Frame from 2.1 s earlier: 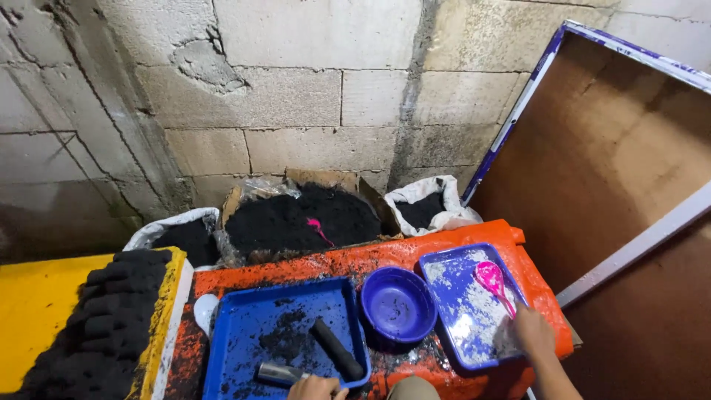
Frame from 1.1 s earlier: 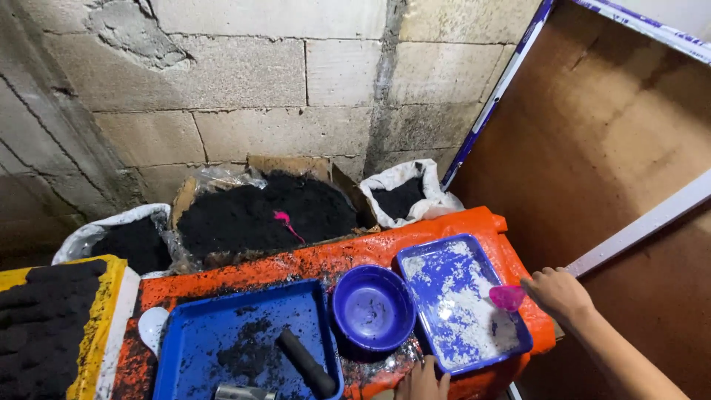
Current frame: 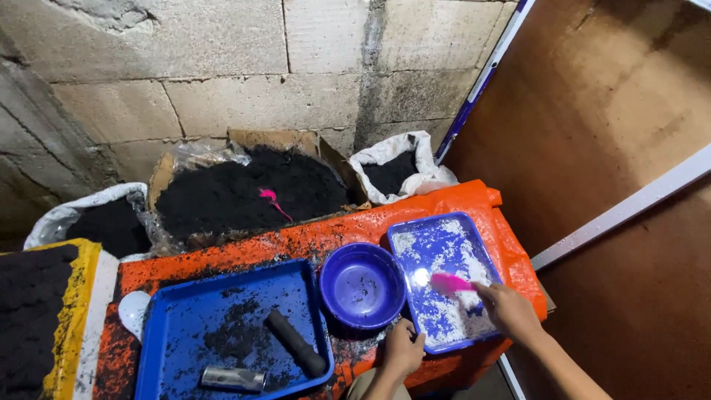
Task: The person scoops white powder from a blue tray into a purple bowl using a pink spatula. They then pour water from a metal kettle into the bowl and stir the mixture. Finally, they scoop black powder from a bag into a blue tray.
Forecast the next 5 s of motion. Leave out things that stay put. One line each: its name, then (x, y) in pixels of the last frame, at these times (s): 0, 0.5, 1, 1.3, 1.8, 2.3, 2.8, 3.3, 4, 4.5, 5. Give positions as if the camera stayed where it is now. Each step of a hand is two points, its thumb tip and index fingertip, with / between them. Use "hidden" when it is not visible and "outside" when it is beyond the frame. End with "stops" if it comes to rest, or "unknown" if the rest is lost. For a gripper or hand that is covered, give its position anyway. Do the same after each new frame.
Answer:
pink plastic spatula: (454, 284) (501, 277) (506, 290) (498, 324) (486, 313) (459, 322) (468, 336) (436, 324) (415, 282) (440, 237) (419, 268)
blue tray of white powder: (448, 281) (458, 289) (463, 289) (463, 291) (454, 287) stops
left hand: (421, 333)/(418, 332) (421, 341)/(415, 341) (425, 332)/(417, 350) (427, 333)/(420, 351) (418, 336)/(410, 333) (356, 298)/(334, 272) (337, 299)/(323, 279) (337, 301)/(324, 277) (332, 300)/(320, 279) stops
right hand: (478, 294)/(471, 283) (529, 283)/(513, 272) (541, 290)/(521, 290) (529, 327)/(509, 320) (511, 325)/(498, 311) (499, 322)/(472, 314) (492, 341)/(480, 333) (455, 329)/(450, 324) (433, 290)/(429, 286) (460, 246)/(449, 238) (450, 282)/(428, 267)

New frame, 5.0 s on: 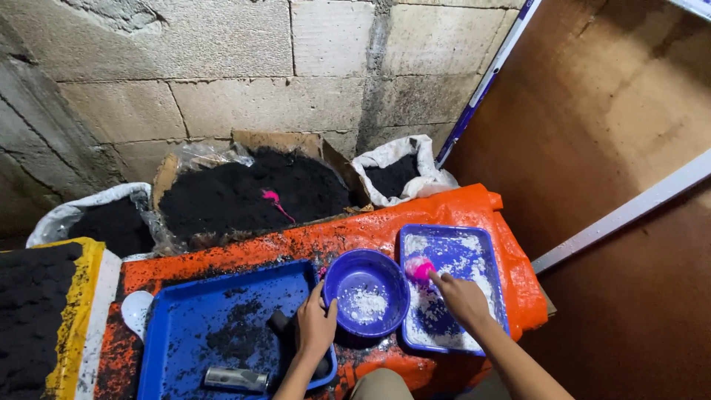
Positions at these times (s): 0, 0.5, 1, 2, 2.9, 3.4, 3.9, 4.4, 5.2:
pink plastic spatula: (421, 270) (475, 307) (492, 305) (505, 310) (504, 323) (477, 328) (432, 325) (429, 303) (424, 300)
right hand: (452, 284)/(429, 268) (492, 330)/(491, 317) (510, 326)/(513, 324) (526, 306)/(530, 320) (521, 320)/(530, 332) (494, 330)/(493, 332) (443, 328)/(444, 335) (443, 310)/(441, 312) (457, 317)/(427, 300)

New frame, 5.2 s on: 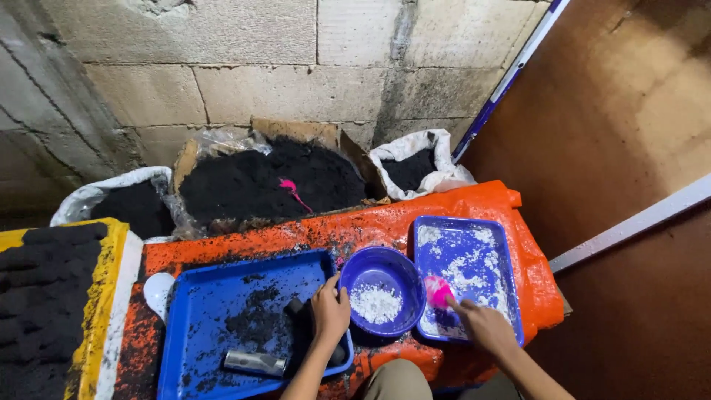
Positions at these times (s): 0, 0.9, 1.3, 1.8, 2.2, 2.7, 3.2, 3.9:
pink plastic spatula: (440, 293) (447, 309) (454, 297) (499, 314) (477, 323) (445, 325) (415, 292) (439, 307)
right hand: (473, 312)/(444, 294) (472, 322)/(463, 309) (480, 314)/(470, 294) (535, 316)/(518, 316) (504, 325)/(493, 322) (464, 326)/(458, 334) (444, 305)/(435, 296) (436, 347)/(443, 334)

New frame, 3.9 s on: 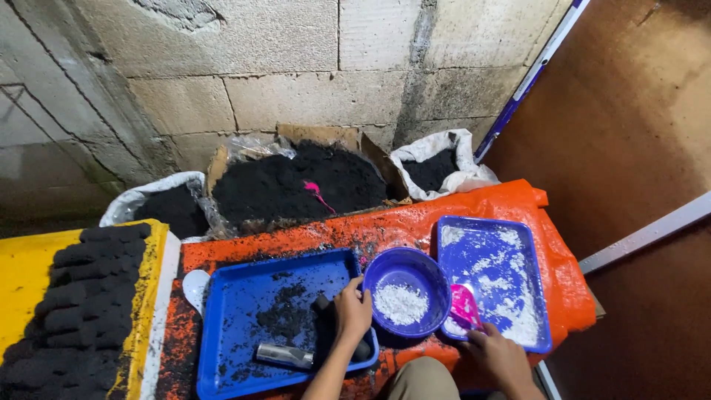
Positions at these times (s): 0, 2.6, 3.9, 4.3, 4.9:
pink plastic spatula: (465, 308) (517, 298) stops
left hand: (366, 291)/(364, 277) (393, 310)/(362, 289) unknown

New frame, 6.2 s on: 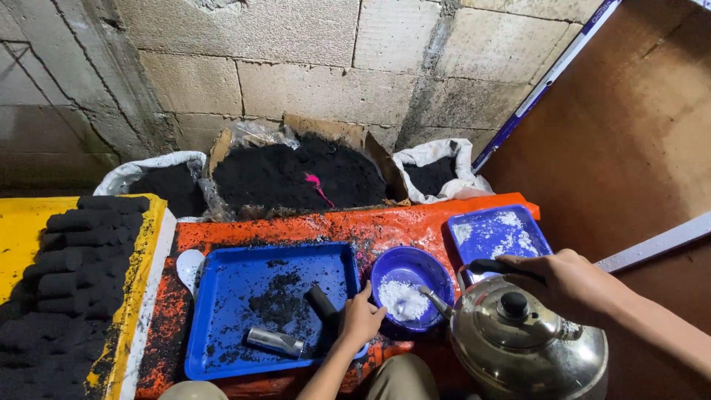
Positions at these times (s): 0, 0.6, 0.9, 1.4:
metal kettle: (524, 337) (524, 321) (515, 310) (524, 329)
right hand: (507, 280)/(496, 260) (514, 281)/(498, 264) (514, 287)/(496, 271) (526, 294)/(509, 277)

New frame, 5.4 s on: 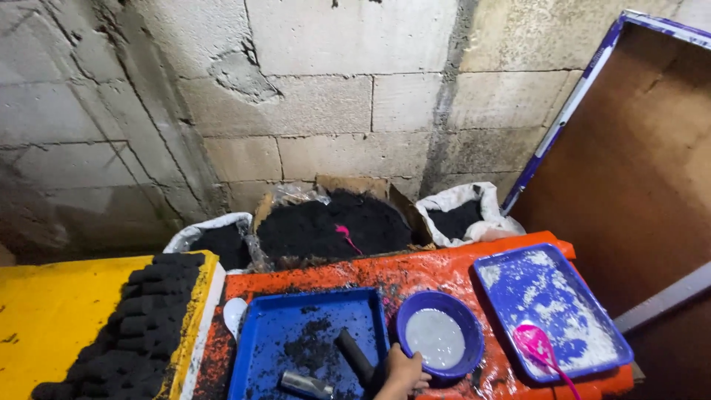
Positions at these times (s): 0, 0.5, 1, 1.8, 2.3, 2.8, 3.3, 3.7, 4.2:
pink plastic spatula: (538, 348) (538, 348) (538, 348) (409, 328) (337, 330) (355, 353) (319, 368) (326, 330) (346, 357)
round purple bowl: (439, 334) (428, 321) (367, 353) (350, 361) stops
left hand: (416, 351)/(410, 347) (404, 337)/(404, 334) (328, 356)/(337, 357) (310, 344)/(312, 345) (312, 337)/(313, 352) (315, 335)/(307, 357) (312, 334)/(307, 357) (313, 333)/(308, 355) (314, 334)/(314, 352)

